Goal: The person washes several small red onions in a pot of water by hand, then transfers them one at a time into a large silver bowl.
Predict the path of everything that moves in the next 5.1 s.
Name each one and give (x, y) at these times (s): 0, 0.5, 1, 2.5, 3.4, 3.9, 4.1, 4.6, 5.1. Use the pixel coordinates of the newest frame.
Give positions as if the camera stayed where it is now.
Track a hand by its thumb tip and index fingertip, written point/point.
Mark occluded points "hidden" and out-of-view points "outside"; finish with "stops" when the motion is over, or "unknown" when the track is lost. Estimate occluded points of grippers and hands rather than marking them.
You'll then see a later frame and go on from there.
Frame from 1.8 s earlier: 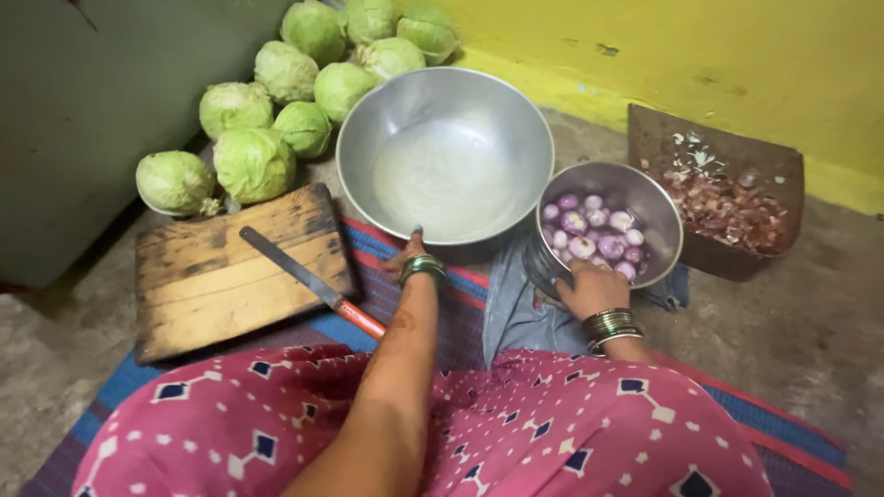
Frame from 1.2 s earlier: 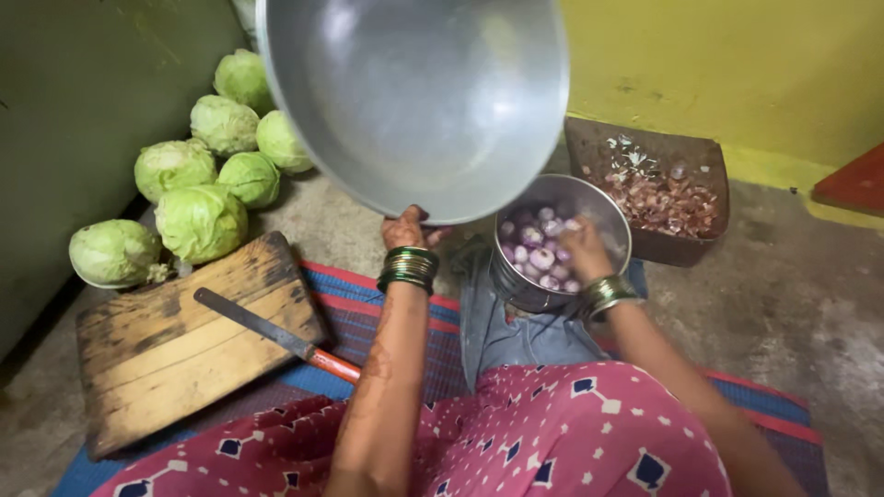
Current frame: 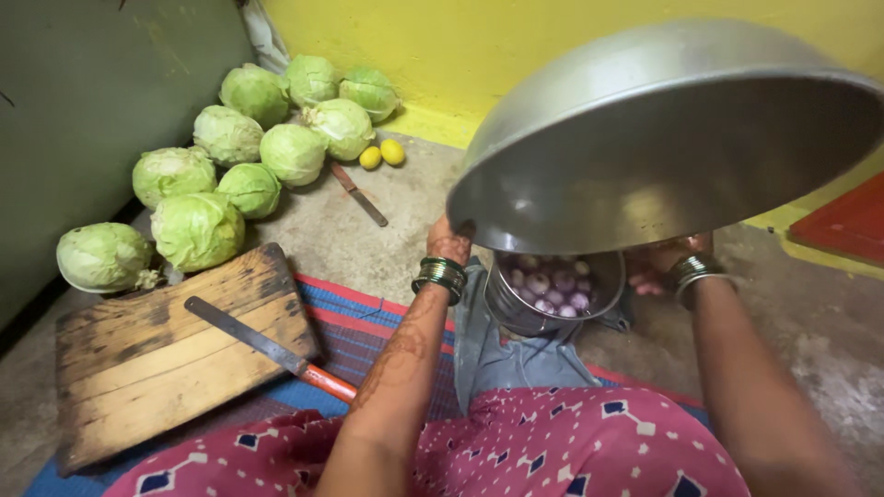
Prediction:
large silver bowl: (663, 145) (646, 128) (629, 144) (637, 144) (635, 144) (539, 126) (434, 127) (379, 169) (370, 185)
small steel pot: (555, 282) (555, 282) (555, 282) (555, 282) (555, 282) (539, 277) (543, 264) (538, 258) (523, 276)
left hand: (469, 222)/(466, 217) (459, 222)/(461, 205) (463, 237)/(467, 222) (465, 238)/(466, 238) (471, 237)/(472, 234) (436, 225)/(440, 226) (395, 232)/(397, 236) (374, 245)/(364, 248) (522, 306)/(523, 287)
right hand: (650, 204)/(655, 185) (567, 121)/(563, 107) (532, 237)/(520, 239) (632, 210)/(616, 206) (574, 255)/(559, 241) (519, 317)/(524, 305) (516, 320)/(522, 320) (510, 328)/(521, 328) (526, 310)/(522, 292)

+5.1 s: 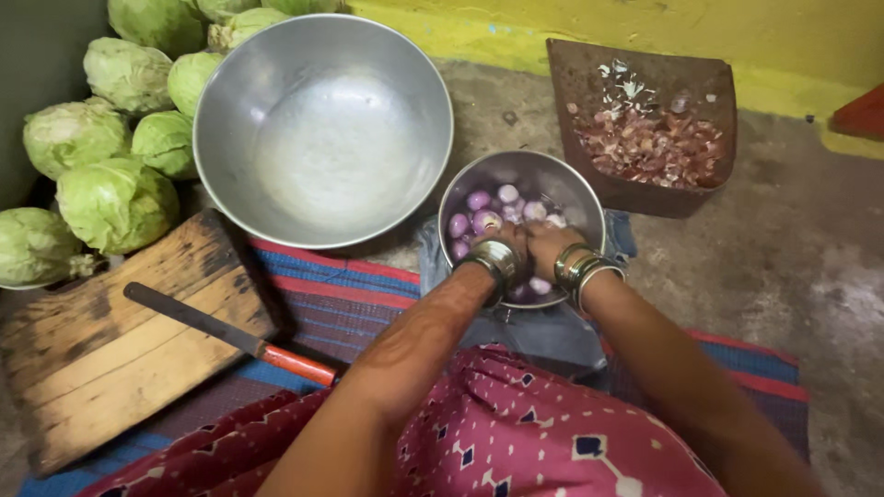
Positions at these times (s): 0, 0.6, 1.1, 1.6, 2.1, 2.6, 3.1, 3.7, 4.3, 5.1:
left hand: (525, 259)/(525, 234) (516, 239)/(511, 230) (532, 233)/(539, 229) (534, 211)/(541, 209) (506, 198)/(518, 196) (524, 204)/(539, 202) (525, 203)/(526, 209) (531, 215)/(526, 206) (550, 218)/(566, 227) (501, 198)/(529, 202)
right hand: (529, 263)/(524, 241) (538, 217)/(536, 225) (563, 213)/(544, 198) (546, 214)/(539, 192) (534, 256)/(545, 252) (556, 189)/(543, 195) (539, 277)/(544, 242) (544, 244)/(549, 237) (609, 182)/(580, 207) (569, 209)/(557, 218)

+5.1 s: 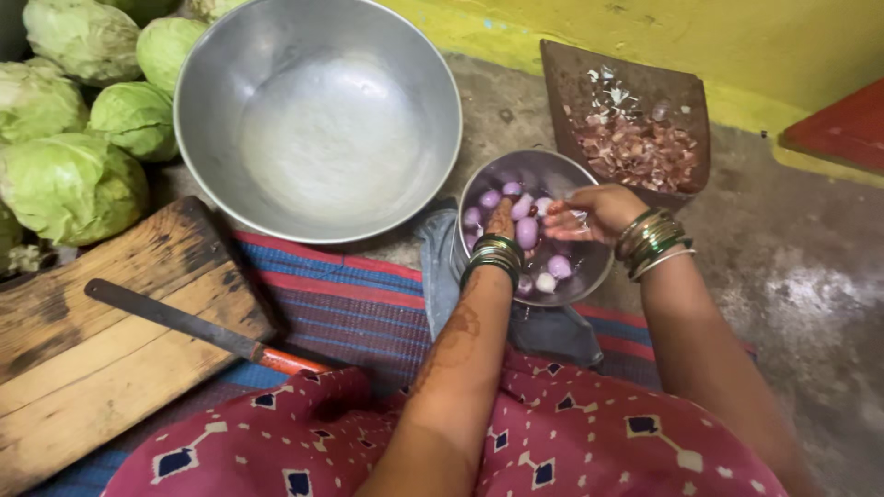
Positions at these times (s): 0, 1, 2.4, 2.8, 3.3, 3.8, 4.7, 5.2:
left hand: (499, 186)/(525, 192) (505, 194)/(515, 193) (486, 197)/(485, 205) (513, 190)/(510, 189) (504, 199)/(489, 187) (500, 189)/(509, 188) (524, 242)/(520, 226) (515, 245)/(520, 223)
right hand: (573, 199)/(560, 209) (542, 228)/(541, 239) (535, 213)/(529, 220) (550, 200)/(536, 206) (523, 258)/(514, 243) (539, 237)/(541, 229) (539, 274)/(532, 237) (525, 265)/(523, 231)

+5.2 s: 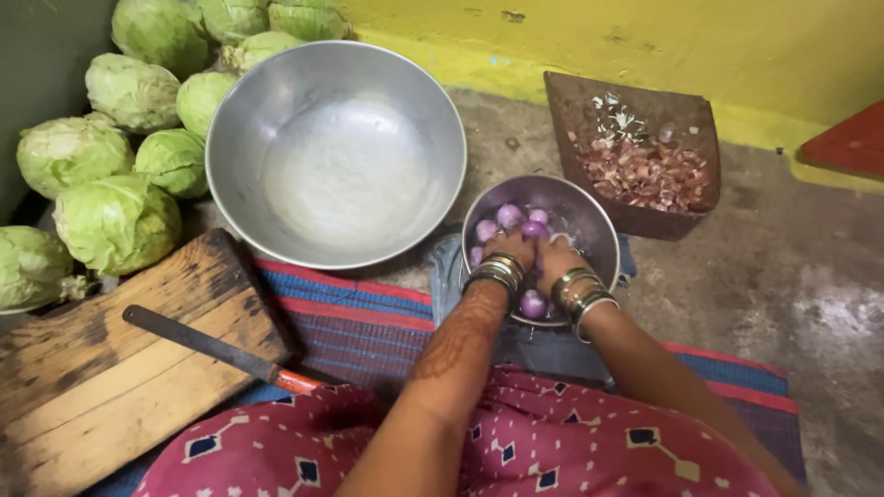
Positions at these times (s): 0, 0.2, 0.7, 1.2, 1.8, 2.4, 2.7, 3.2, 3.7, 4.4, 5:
small peeled red onion: hidden hidden hidden hidden (365, 213) (375, 168) stops
left hand: (531, 258)/(536, 236) (543, 233)/(535, 222) (551, 231)/(543, 221) (581, 243)/(572, 205) (373, 144)/(368, 154) (534, 215)/(532, 210) (553, 236)/(545, 212) (511, 198)/(526, 201) (535, 221)/(543, 217) (515, 210)/(523, 209) (529, 205)/(536, 217)
right hand: (542, 277)/(539, 244) (554, 240)/(568, 232) (583, 201)/(568, 230) (611, 192)/(602, 188) (548, 273)/(552, 258) (565, 228)/(555, 221) (545, 279)/(544, 269) (579, 224)/(572, 224) (585, 204)/(567, 232) (545, 215)/(538, 224) (589, 222)/(583, 224)

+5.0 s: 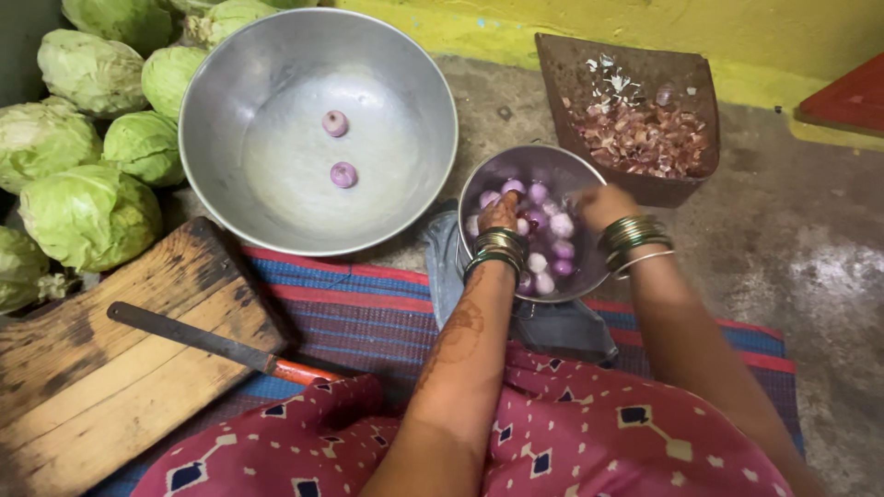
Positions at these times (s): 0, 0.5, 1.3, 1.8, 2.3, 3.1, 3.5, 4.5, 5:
small peeled red onion: hidden (517, 201) (519, 194) hidden hidden (364, 194) stops
left hand: (516, 188)/(524, 200) (528, 201)/(523, 190) (530, 197)/(516, 179) (548, 225)/(539, 211) (362, 118)/(335, 153) (513, 196)/(519, 195) (516, 193)/(518, 189) (513, 195)/(510, 188) (536, 207)/(543, 205)
right hand: (578, 202)/(571, 204) (542, 233)/(542, 221) (556, 195)/(550, 214) (553, 216)/(552, 216) (530, 233)/(542, 226) (539, 206)/(535, 219) (550, 176)/(534, 191) (543, 219)/(548, 219) (577, 174)/(547, 194)

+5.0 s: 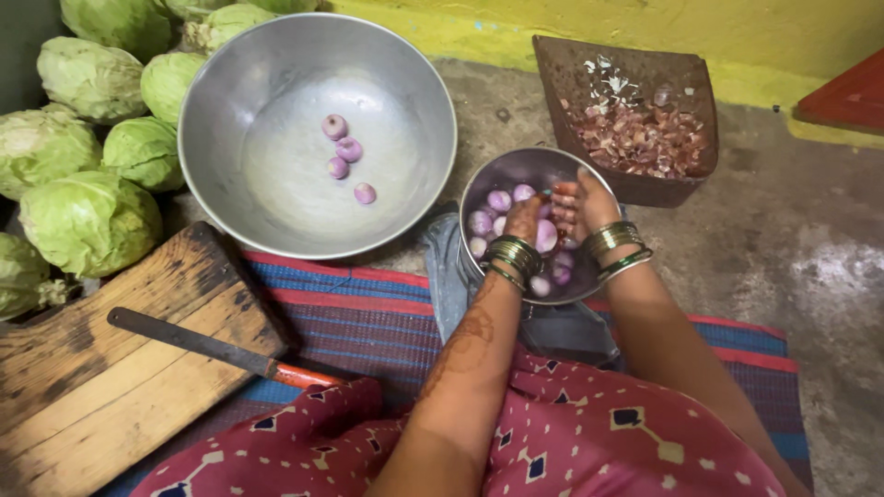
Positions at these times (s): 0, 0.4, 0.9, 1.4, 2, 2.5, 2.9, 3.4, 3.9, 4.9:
small peeled red onion: hidden hidden hidden hidden hidden hidden hidden (448, 152) (294, 190) (294, 190)
small peeled red onion: hidden hidden hidden hidden hidden hidden hidden (427, 134) (273, 144) (273, 144)
left hand: (540, 203)/(548, 201) (522, 197)/(532, 192) (539, 190)/(550, 185) (496, 195)/(509, 202) (534, 205)/(529, 188) (586, 170)/(587, 173) (548, 167)/(547, 171) (402, 123)/(422, 121) (488, 155)/(481, 145) (515, 196)/(521, 196)
right hand: (581, 169)/(551, 189) (537, 212)/(532, 225) (542, 199)/(535, 194) (570, 185)/(565, 215) (552, 201)/(539, 204) (615, 120)/(613, 143) (578, 218)/(568, 219) (549, 232)/(533, 211) (551, 191)/(555, 196) (561, 170)/(542, 182)

